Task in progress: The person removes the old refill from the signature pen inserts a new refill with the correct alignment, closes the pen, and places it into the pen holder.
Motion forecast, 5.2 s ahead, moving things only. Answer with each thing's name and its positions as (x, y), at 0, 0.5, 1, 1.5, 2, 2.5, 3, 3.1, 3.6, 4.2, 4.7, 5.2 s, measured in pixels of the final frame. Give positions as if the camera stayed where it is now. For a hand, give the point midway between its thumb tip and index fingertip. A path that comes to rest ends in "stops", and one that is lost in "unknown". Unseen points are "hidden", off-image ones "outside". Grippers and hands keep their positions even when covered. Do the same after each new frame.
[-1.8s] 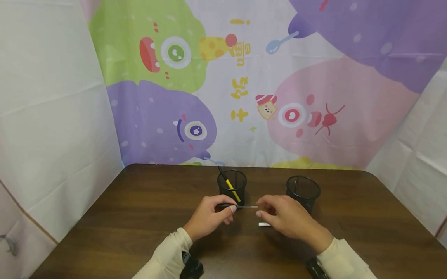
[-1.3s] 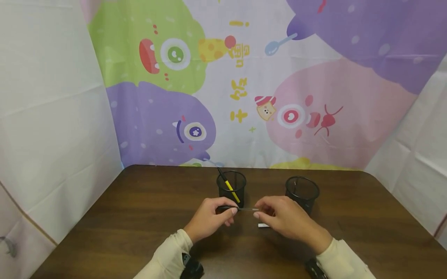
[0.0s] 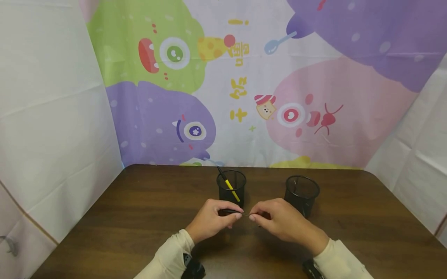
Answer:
black pen grip section: (229, 212) (229, 211) (228, 210) (227, 209) (226, 208) (225, 207) (225, 206) (224, 206) (222, 205) (220, 204) stops
thin pen refill: (244, 215) (245, 214) (245, 212) (245, 210) (246, 209) (246, 209) stops
left hand: (240, 209) (239, 209) (238, 209) (237, 208) (235, 206) (235, 206) (234, 205) (234, 205) (232, 204) (230, 202) stops
right hand: (246, 213) (247, 213) (249, 212) (250, 210) (253, 208) (253, 207) (254, 207) (254, 208) (254, 208) stops

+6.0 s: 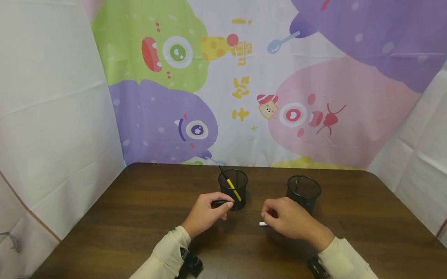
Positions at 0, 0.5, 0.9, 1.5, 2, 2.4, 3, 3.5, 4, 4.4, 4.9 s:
thin pen refill: (254, 214) (256, 222) (256, 225) (257, 230) stops
right hand: (259, 212) (261, 217) (263, 221) (266, 226) (268, 227) (267, 227) (261, 213) (263, 203) (272, 189) (284, 180) (286, 181)

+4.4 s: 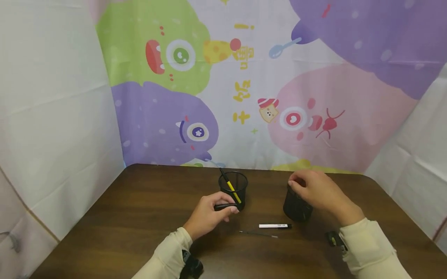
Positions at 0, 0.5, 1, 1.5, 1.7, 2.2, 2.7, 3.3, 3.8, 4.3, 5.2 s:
thin pen refill: hidden hidden hidden hidden hidden hidden (299, 198) (300, 194) (302, 185) (302, 177) (275, 204)
right hand: (284, 182) (285, 184) (288, 185) (286, 188) (285, 187) (289, 190) (288, 185) (290, 178) (292, 175) (289, 175) (265, 199)

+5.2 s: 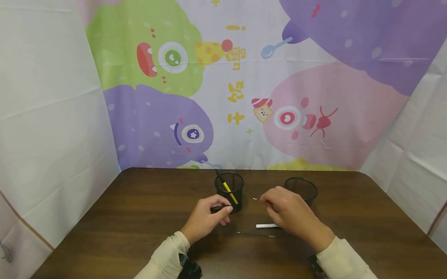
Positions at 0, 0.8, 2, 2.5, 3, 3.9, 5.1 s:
black pen grip section: (220, 208) (221, 209) (224, 210) (224, 210) (226, 211) stops
thin pen refill: (269, 204) (263, 211) (257, 214) (256, 216) stops
left hand: (229, 205) (230, 206) (235, 208) (235, 208) (236, 209) stops
right hand: (260, 199) (254, 205) (249, 210) (247, 212) (246, 213) stops

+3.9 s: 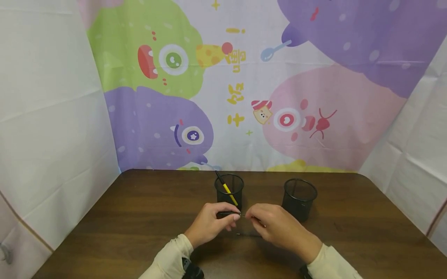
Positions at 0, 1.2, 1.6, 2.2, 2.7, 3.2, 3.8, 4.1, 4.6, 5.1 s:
thin pen refill: (254, 219) (253, 218) (251, 217) (251, 217) (251, 216) (250, 216) (248, 215) (248, 215) (245, 214) (244, 214)

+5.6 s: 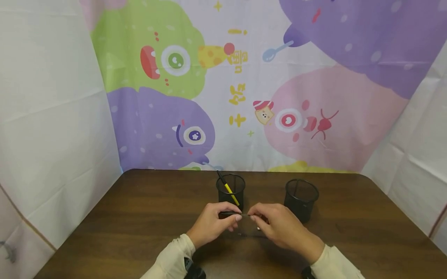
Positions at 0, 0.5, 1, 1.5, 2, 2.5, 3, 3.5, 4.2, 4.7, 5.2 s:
white pen barrel: (259, 229) (259, 229) (259, 229) (259, 229) (272, 227) (273, 229) (273, 229) (272, 229) (271, 227) (268, 219) (270, 217)
right hand: (246, 214) (245, 213) (254, 202) (261, 213) (265, 225) (267, 228) (269, 227) (270, 226) (269, 224) (266, 217) (265, 215)

